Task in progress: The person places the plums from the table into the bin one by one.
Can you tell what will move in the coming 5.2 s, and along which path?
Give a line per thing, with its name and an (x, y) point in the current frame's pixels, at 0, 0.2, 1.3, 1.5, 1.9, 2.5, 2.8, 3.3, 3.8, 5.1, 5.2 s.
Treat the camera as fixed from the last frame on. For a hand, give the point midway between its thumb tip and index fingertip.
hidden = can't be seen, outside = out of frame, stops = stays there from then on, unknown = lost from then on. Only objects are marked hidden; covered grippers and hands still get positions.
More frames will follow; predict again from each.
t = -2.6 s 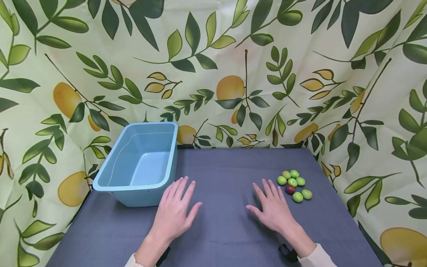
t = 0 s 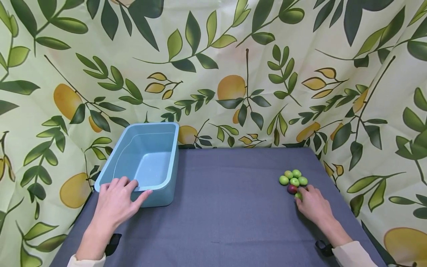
light blue plastic bin: (139, 163) (140, 163) (141, 162) (142, 162) (146, 163) (157, 162) (160, 163) (165, 163) (172, 162) (184, 162) (184, 162)
green plum: (298, 196) (298, 196) (298, 196) (298, 196) (298, 196) (297, 198) (296, 198) (292, 197) (287, 195) (276, 190) (275, 190)
left hand: (143, 194) (143, 194) (148, 192) (149, 191) (152, 192) (165, 192) (168, 192) (175, 192) (182, 192) (195, 193) (194, 193)
right hand: (301, 198) (301, 198) (301, 199) (301, 199) (300, 199) (299, 201) (297, 201) (293, 199) (289, 197) (277, 191) (276, 190)

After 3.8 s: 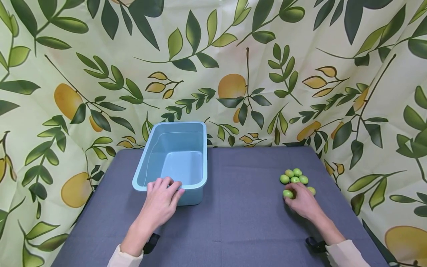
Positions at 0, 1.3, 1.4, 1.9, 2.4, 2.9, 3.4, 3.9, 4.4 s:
light blue plastic bin: (173, 162) (184, 161) stops
green plum: (288, 194) (277, 189) (276, 188) (273, 186) (271, 183) (269, 179) (261, 171) (253, 166) (244, 161)
left hand: (183, 191) (196, 192) (195, 192) (189, 193) stops
right hand: (289, 196) (278, 190) (276, 189) (274, 187) (271, 184) (269, 180) (260, 172) (252, 167) (243, 162)

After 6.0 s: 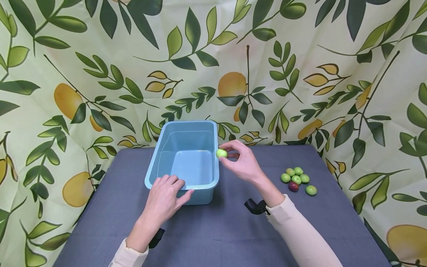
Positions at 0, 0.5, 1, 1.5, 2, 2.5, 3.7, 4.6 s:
green plum: (222, 154) (215, 154) (210, 155) (189, 150) stops
right hand: (221, 154) (214, 155) (209, 156) (208, 154) (216, 156) (226, 160) (257, 168) (281, 173)

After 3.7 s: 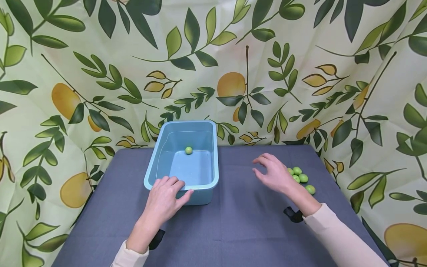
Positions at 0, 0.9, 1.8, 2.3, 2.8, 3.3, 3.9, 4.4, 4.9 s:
dark red plum: hidden hidden hidden hidden (290, 187) (287, 188) (281, 187) (274, 185) (268, 181)
right hand: (256, 168) (280, 173) (292, 181) (293, 186) (291, 191) (286, 191) (280, 188) (274, 186) (269, 181)

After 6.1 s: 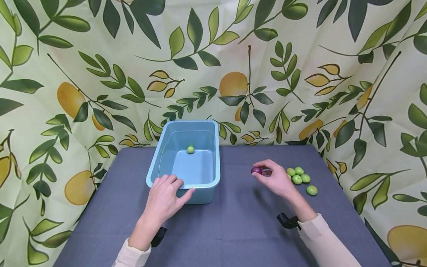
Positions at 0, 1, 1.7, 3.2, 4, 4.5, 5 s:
dark red plum: (256, 171) (243, 161) (233, 158) (210, 159) hidden hidden hidden
right hand: (256, 172) (243, 163) (232, 158) (208, 158) (225, 163) (237, 168) (247, 172)

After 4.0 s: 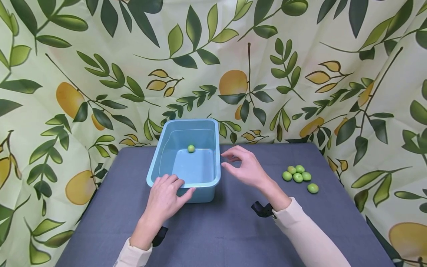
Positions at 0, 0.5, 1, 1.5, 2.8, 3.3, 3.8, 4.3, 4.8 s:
right hand: (225, 162) (237, 167) (247, 170) (258, 174) (293, 174) (305, 177) (313, 183) (315, 188) (313, 189)

